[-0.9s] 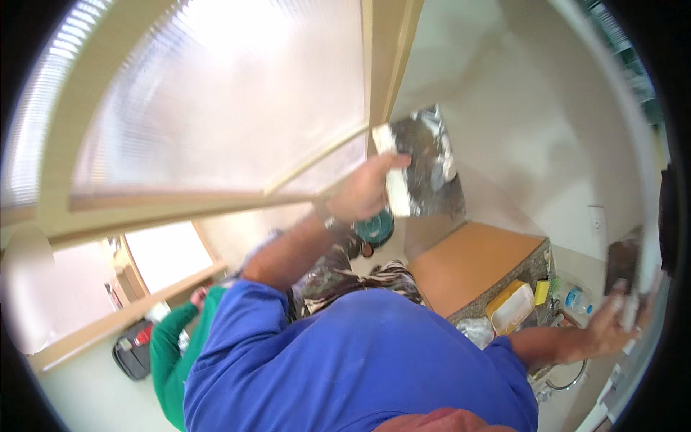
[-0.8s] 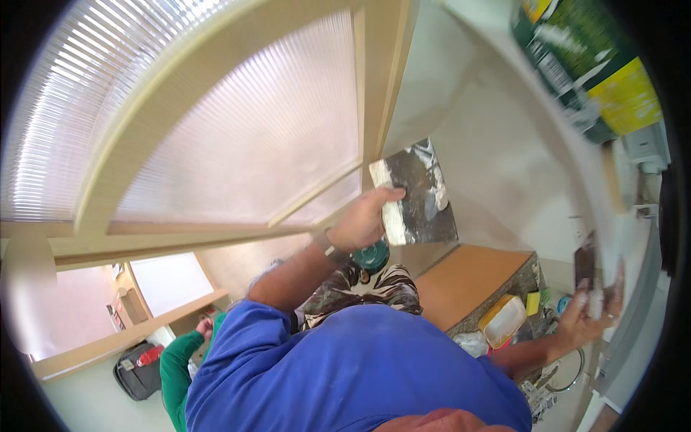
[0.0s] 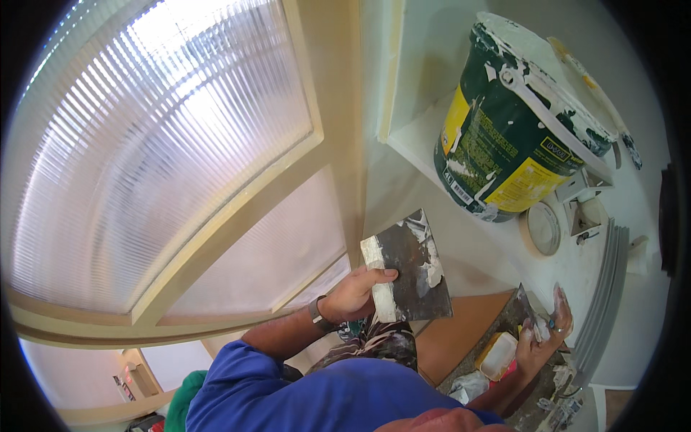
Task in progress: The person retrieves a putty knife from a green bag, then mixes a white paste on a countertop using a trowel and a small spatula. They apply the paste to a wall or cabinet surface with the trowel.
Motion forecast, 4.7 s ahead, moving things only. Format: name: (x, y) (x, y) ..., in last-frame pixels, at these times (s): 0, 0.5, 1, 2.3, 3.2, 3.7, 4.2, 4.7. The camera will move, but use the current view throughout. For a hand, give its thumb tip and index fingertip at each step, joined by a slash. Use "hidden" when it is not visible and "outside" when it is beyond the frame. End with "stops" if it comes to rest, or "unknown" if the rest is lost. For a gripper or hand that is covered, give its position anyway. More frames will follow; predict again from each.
wide steel scraper with white grip: (408, 268) (414, 265) (408, 271) (416, 244) (407, 178) (400, 150) (426, 124) (426, 128)
small steel spatula: (529, 313) (529, 310) (528, 310) (524, 322) (532, 322) (564, 261) (571, 238) (579, 213)
left hand: (393, 273)/(412, 259) (399, 268)/(415, 256) (394, 271)/(412, 257) (387, 242)/(401, 241) (380, 160)/(417, 160) (374, 128)/(406, 126) (404, 112)/(440, 101) (401, 126)/(446, 111)
right hand: (533, 324)/(559, 295) (535, 322)/(552, 296) (532, 322)/(560, 291) (526, 330)/(553, 292) (546, 330)/(544, 312) (585, 302)/(588, 262) (582, 305)/(591, 222) (588, 293)/(593, 207)

